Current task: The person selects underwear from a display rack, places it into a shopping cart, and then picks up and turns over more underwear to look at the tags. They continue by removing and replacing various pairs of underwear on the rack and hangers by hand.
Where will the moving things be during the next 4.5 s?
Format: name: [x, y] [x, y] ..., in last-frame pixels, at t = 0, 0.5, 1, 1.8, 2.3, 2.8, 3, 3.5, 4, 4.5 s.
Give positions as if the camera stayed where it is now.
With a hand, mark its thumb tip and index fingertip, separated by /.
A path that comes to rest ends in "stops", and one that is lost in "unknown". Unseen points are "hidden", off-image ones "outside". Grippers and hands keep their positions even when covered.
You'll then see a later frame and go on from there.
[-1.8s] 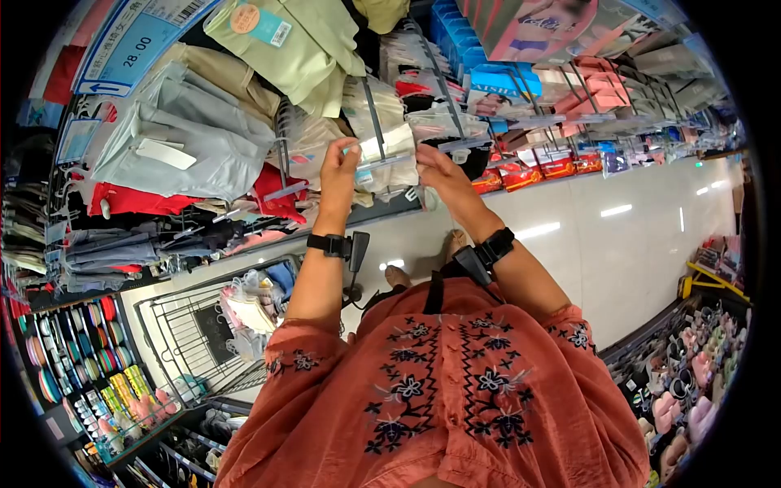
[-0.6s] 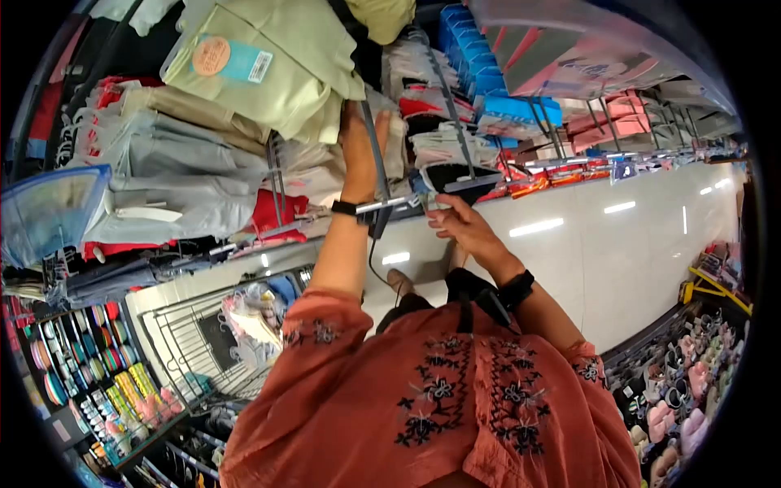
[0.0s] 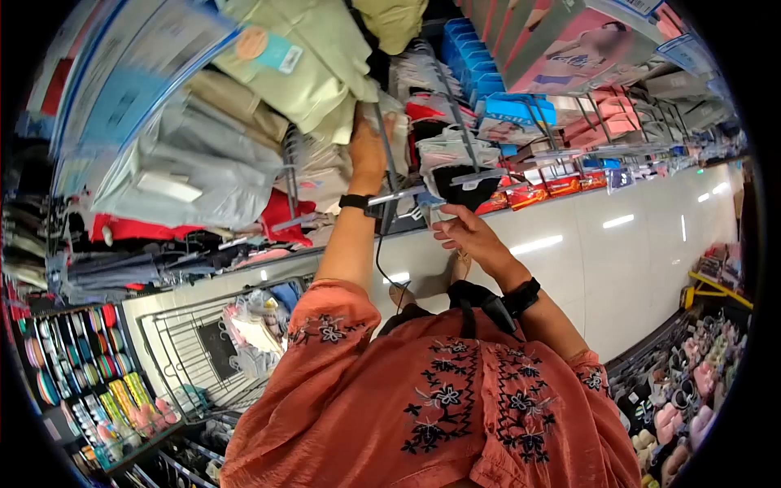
cream underwear on hanger: [250, 327] [250, 327] [249, 329] [254, 317] [232, 373] [251, 352] [317, 342] [389, 300] [397, 295] [391, 249]
left hand: [393, 115]/[357, 98] [325, 272]/[320, 262] [255, 328]/[247, 336] [254, 324]/[254, 327] [227, 391]/[231, 387] [218, 380]/[219, 370] [260, 356]/[263, 342] [309, 313]/[330, 287] [342, 299]/[343, 276] [358, 236]/[361, 229]
right hand: [448, 226]/[441, 211] [380, 257]/[377, 260] [322, 284]/[325, 289] [329, 289]/[331, 292] [332, 295]/[334, 299] [324, 324]/[312, 301] [334, 331]/[318, 280] [411, 279]/[392, 268] [418, 272]/[401, 260] [453, 259]/[444, 250]

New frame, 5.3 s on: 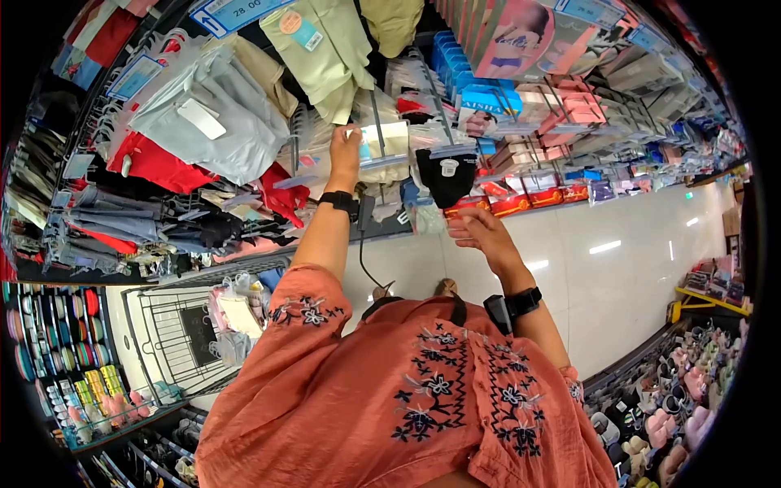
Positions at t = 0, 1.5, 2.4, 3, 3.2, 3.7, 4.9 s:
peach underwear on hanger: [240, 311] [240, 311] [217, 324] [220, 307] [242, 291] [299, 257] [383, 194]
left hand: [359, 129]/[355, 124] [241, 314]/[238, 320] [219, 334]/[220, 331] [193, 321]/[199, 318] [201, 298]/[211, 293] [242, 252]/[261, 245] [350, 168]/[355, 165]
right hand: [468, 217]/[460, 214] [325, 258]/[324, 259] [260, 279]/[263, 279] [211, 293]/[210, 281] [236, 271]/[236, 270] [309, 239]/[304, 235] [409, 192]/[401, 188]

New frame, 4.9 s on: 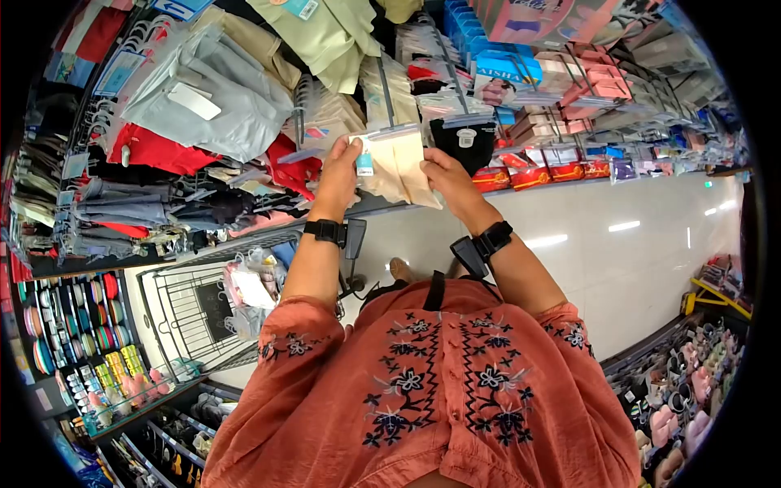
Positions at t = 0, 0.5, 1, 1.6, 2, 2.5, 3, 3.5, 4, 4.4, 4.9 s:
peach underwear on hanger: [394, 166] [399, 150] [394, 133] [403, 120] [408, 107] [402, 106] [391, 99] stops
off-white underwear on hanger: [253, 288] [253, 288] [253, 288] [253, 288] [253, 288] [253, 288] [253, 288] [253, 288] [248, 276] [239, 308] [218, 319]
left hand: [358, 139]/[364, 136] [372, 118]/[377, 113] [382, 122]/[367, 117] [412, 105]/[384, 100] [401, 79]/[378, 79] [402, 96]/[376, 89] [284, 237]/[289, 232] [258, 279]/[249, 289] [259, 276]/[255, 281] [242, 320]/[242, 318] [203, 351]/[199, 341]
right hand: [422, 164]/[412, 159] [423, 151]/[419, 142] [413, 135]/[411, 128] [422, 145]/[420, 136] [456, 178]/[455, 167] [453, 191]/[449, 181] [386, 221]/[383, 225] [351, 232]/[351, 236] [350, 240]/[351, 243] [341, 242]/[341, 245] [317, 250]/[317, 249]

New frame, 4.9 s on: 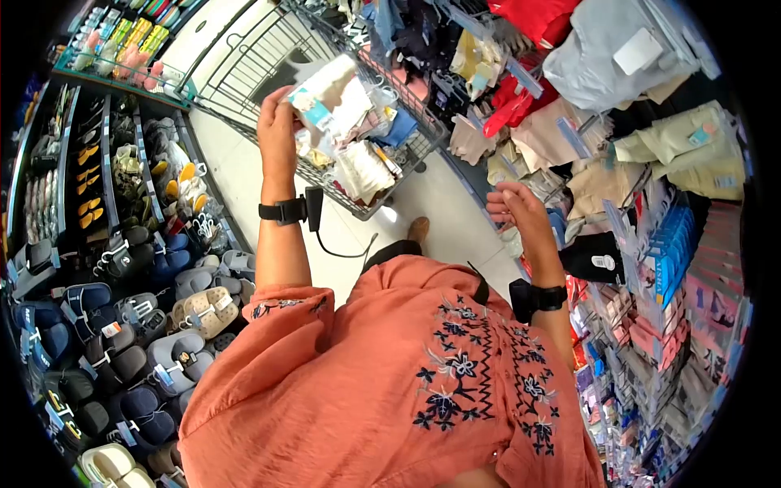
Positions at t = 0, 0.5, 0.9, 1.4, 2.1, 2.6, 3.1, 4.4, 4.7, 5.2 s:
off-white underwear on hanger: [332, 98] [552, 203] [602, 243] [601, 243] [559, 229] [563, 226] [592, 210] [608, 185] [601, 186] [601, 186]
left hand: [285, 102]/[293, 90] [540, 138]/[550, 136] [610, 188]/[613, 188] [614, 189]/[614, 190] [568, 197]/[569, 192] [578, 203]/[578, 201] [607, 177]/[606, 174] [616, 168]/[616, 150] [583, 198]/[580, 190] [398, 102]/[400, 107]
right hand: [509, 194]/[499, 187] [592, 210]/[583, 188] [629, 255]/[623, 241] [627, 256]/[624, 240] [582, 251]/[572, 245] [591, 272]/[587, 258] [592, 282]/[587, 269] [602, 250]/[609, 236] [591, 241]/[595, 227] [538, 218]/[528, 214]

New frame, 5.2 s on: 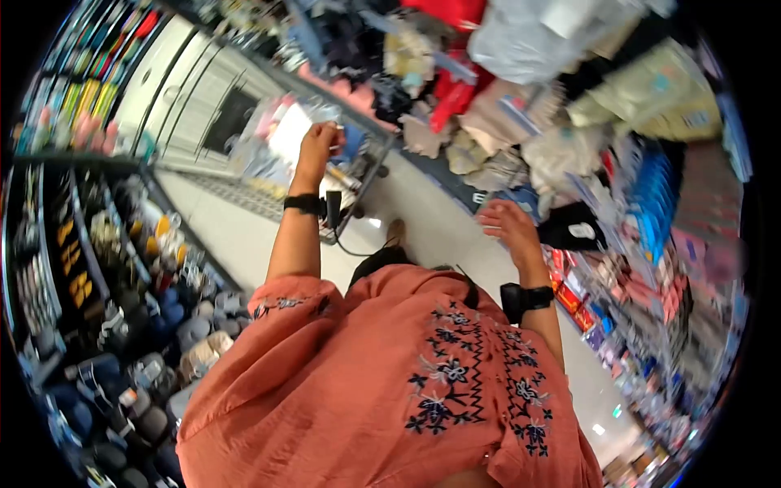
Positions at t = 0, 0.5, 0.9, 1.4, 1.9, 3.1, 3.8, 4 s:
off-white underwear on hanger: [290, 132] [293, 126] [286, 128] [241, 149] [263, 127] [520, 192] [514, 189] [497, 199]
left hand: [333, 124]/[338, 128] [315, 130]/[289, 128] [303, 131]/[294, 132] [219, 163]/[221, 158] [226, 136]/[230, 128] [533, 139]/[533, 144] [512, 152]/[510, 151] [499, 168]/[497, 168]
right hand: [499, 207]/[490, 205] [463, 187]/[455, 186] [466, 192]/[457, 191] [449, 181]/[441, 180] [457, 174]/[448, 169] [559, 213]/[547, 201] [550, 214]/[537, 203] [533, 220]/[521, 214]

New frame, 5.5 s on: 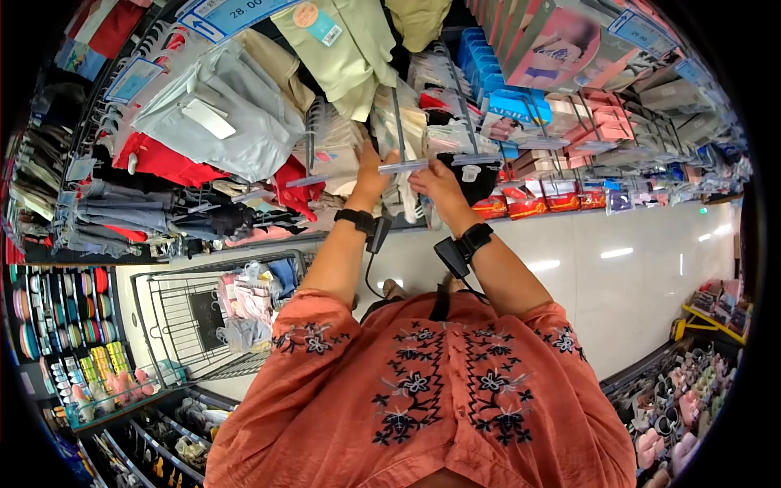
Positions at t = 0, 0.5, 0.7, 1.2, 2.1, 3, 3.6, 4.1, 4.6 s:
off-white underwear on hanger: [402, 156] [402, 135] [401, 129] [397, 145] stops
pink underwear on hanger: [248, 299] [248, 299] [248, 299] [248, 299] [248, 299] [243, 302] [241, 327] [205, 342] [280, 304]
left hand: [397, 153]/[366, 139] [421, 155]/[399, 141] [419, 154]/[394, 140] [379, 198]/[375, 191] [258, 287]/[251, 300] [262, 279]/[241, 286] [233, 332]/[234, 328] [189, 351]/[191, 344] [227, 284]/[237, 281]
right hand: [418, 168]/[416, 163] [420, 167]/[418, 160] [419, 164]/[415, 156] [415, 169]/[417, 158] [344, 248]/[344, 252] [350, 244]/[350, 248] [333, 250]/[334, 255] [300, 267]/[300, 266] [274, 276]/[273, 267]

